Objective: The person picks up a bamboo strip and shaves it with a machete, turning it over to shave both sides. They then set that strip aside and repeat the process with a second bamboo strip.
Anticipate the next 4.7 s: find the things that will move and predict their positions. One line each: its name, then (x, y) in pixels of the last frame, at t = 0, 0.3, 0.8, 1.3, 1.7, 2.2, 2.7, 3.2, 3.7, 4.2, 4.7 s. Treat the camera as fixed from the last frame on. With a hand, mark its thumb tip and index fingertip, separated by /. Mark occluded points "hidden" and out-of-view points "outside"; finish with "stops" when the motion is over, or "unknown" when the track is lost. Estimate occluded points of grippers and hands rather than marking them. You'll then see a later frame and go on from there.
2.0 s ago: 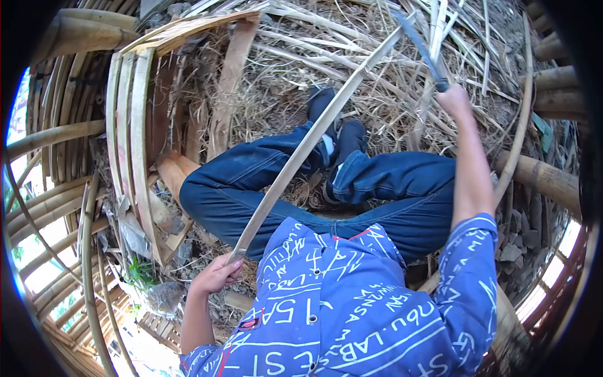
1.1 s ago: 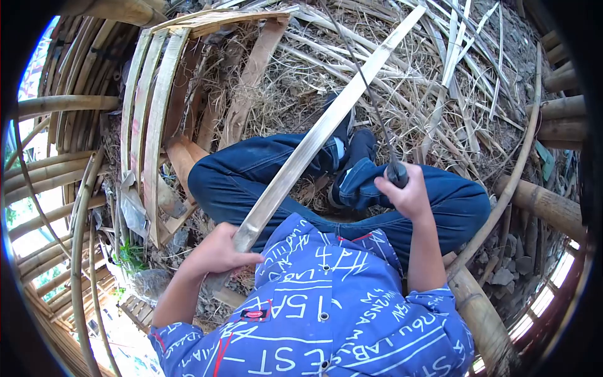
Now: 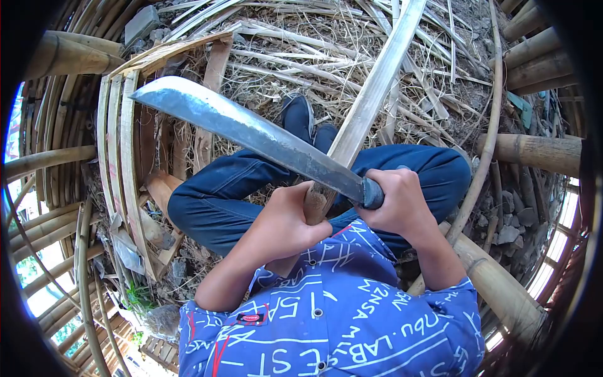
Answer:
machete: (259, 135) (275, 131) (367, 67) (257, 134) (244, 154) (279, 114) (291, 98) (337, 76) (251, 152) (258, 133) (298, 106)
long bamboo strip: (366, 108) (362, 103) (336, 115) (347, 107) (355, 111) (353, 113) (347, 111) (323, 112) (354, 117) (361, 113) (358, 121)
left hand: (324, 220)/(323, 199) (320, 221)/(317, 197) (297, 232)/(295, 209) (319, 215)/(317, 192) (327, 214)/(321, 193) (325, 217)/(318, 192) (314, 223)/(310, 193) (298, 215)/(298, 190) (311, 214)/(315, 193) (316, 212)/(317, 191) (316, 216)/(314, 199)
right hand: (359, 198)/(366, 188) (376, 181)/(385, 172) (414, 140)/(419, 137) (364, 195)/(372, 189) (350, 202)/(357, 193) (367, 176)/(373, 164) (378, 160)/(383, 152) (384, 166)/(391, 162) (336, 201)/(345, 191) (347, 199)/(355, 191) (362, 176)/(370, 171)

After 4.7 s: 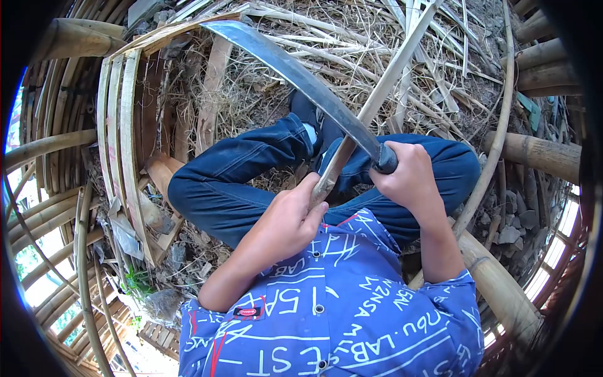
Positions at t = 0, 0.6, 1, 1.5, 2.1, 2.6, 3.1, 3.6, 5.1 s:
machete: (309, 87) (379, 53) (261, 117) (251, 134) (261, 135) (270, 137) (275, 133) (279, 134) (438, 41)
long bamboo strip: (373, 106) (359, 117) (368, 102) (368, 103) (365, 98) (343, 99) (341, 93) (344, 91) (177, 118)
left hand: (325, 203)/(322, 185) (301, 225)/(298, 211) (316, 194)/(318, 173) (316, 204)/(319, 175) (314, 200)/(320, 176) (297, 199)/(297, 180) (295, 198)/(292, 186) (299, 195)/(297, 175) (198, 186)/(193, 163)
right hand: (374, 163)/(382, 159) (409, 117)/(417, 119) (352, 192)/(359, 181) (356, 185)/(362, 176) (364, 177)/(371, 165) (372, 169)/(379, 158) (381, 166)/(389, 156) (384, 163)/(393, 154) (470, 133)/(475, 132)

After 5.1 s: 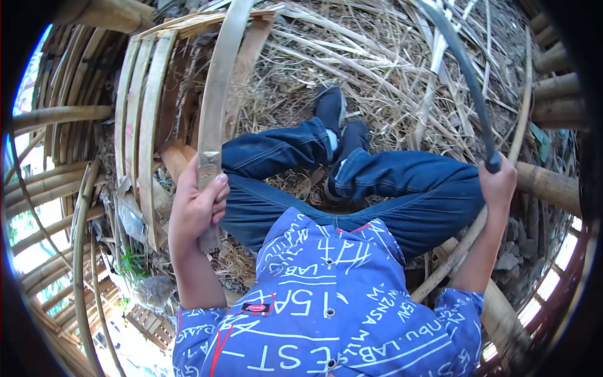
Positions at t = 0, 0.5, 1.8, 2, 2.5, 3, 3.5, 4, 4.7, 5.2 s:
machete: (466, 68) (251, 138) (403, 66) (318, 105) (284, 154) (290, 153) (383, 82) (444, 65) (263, 150) (274, 148)
long bamboo strip: (213, 104) (357, 92) (361, 108) (364, 102) (368, 104) (367, 107) (354, 112) (346, 110) (368, 107) (372, 108)
left hand: (225, 175)/(221, 151) (310, 179)/(317, 166) (307, 203)/(305, 195) (328, 200)/(324, 189) (327, 203)/(326, 189) (331, 201)/(329, 184) (317, 207)/(312, 196) (305, 216)/(298, 203) (329, 216)/(325, 193) (329, 216)/(328, 189)
right hand: (485, 157)/(489, 157) (349, 192)/(358, 179) (432, 140)/(437, 141) (393, 185)/(399, 177) (375, 202)/(381, 193) (380, 192)/(386, 183) (425, 148)/(430, 145) (449, 128)/(452, 134) (356, 201)/(362, 189) (367, 189)/(373, 179)

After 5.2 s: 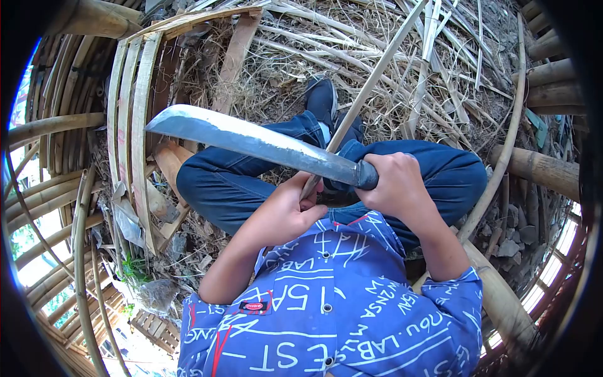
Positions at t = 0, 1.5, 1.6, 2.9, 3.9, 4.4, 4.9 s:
machete: (264, 143) (416, 45) (413, 46) (268, 123) (374, 66) (379, 62) (366, 56)
long bamboo strip: (362, 97) (303, 97) (307, 94) (372, 100) (350, 116) (344, 106) (346, 115)
left hand: (323, 210)/(322, 182) (280, 225)/(271, 200) (290, 219)/(281, 194) (339, 214)/(331, 198) (314, 228)/(301, 217) (320, 219)/(301, 209) (300, 241)/(287, 230)
right hand: (361, 181)/(367, 170) (437, 114)/(441, 118) (428, 119)/(433, 125) (338, 192)/(365, 178) (407, 127)/(425, 130) (401, 136)/(417, 147) (411, 121)/(431, 123)

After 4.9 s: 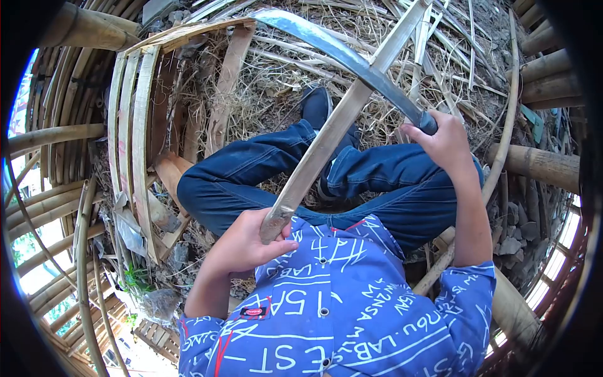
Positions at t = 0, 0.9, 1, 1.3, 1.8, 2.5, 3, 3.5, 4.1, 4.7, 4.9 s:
machete: (356, 64) (359, 57) (358, 60) (355, 62) (434, 48) (311, 66) (276, 113) (319, 76) (292, 103) (318, 188) (313, 180)
long bamboo strip: (337, 123) (331, 120) (331, 118) (331, 123) (314, 121) (323, 105) (356, 96) (345, 93) (347, 95) (361, 103) (361, 100)
left hand: (297, 246)/(284, 236) (292, 247)/(275, 236) (289, 246)/(273, 235) (281, 250)/(267, 237) (275, 252)/(257, 242) (322, 202)/(302, 198) (338, 208)/(318, 199) (339, 196)/(320, 188) (337, 195)/(320, 187) (346, 212)/(326, 197) (345, 215)/(329, 198)
right hand: (402, 125)/(423, 126) (407, 115)/(427, 114) (405, 117)/(427, 114) (411, 113)/(436, 111) (452, 102)/(458, 104) (386, 156)/(395, 150) (398, 144)/(404, 134) (362, 166)/(370, 160) (379, 156)/(389, 153) (408, 135)/(418, 140) (403, 138)/(412, 143)

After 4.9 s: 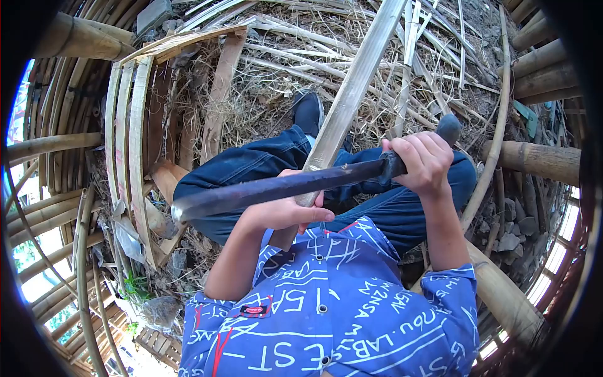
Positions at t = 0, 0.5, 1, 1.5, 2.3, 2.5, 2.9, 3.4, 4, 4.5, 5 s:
machete: (301, 184) (278, 158) (274, 156) (280, 149) (419, 54) (302, 95) (269, 153) (317, 106) (376, 63) (430, 52) (259, 133)
long bamboo strip: (347, 104) (350, 104) (347, 108) (342, 110) (314, 116) (326, 117) (354, 109) (347, 108) (332, 111) (312, 107) (337, 97)
left hand: (334, 217)/(319, 200) (332, 217)/(326, 193) (336, 214)/(325, 189) (335, 211)/(316, 202) (301, 232)/(282, 222) (319, 216)/(301, 206) (332, 222)/(310, 210) (330, 224)/(310, 213) (313, 236)/(294, 223) (300, 226)/(282, 217) (326, 206)/(309, 198)
right hand: (389, 139)/(397, 144) (376, 172)/(380, 160) (365, 175)/(373, 168) (370, 171)/(376, 163) (433, 116)/(437, 118) (380, 166)/(387, 156) (360, 187)/(369, 179) (390, 155)/(399, 148) (422, 121)/(429, 119) (442, 128)/(447, 132) (334, 195)/(342, 184)

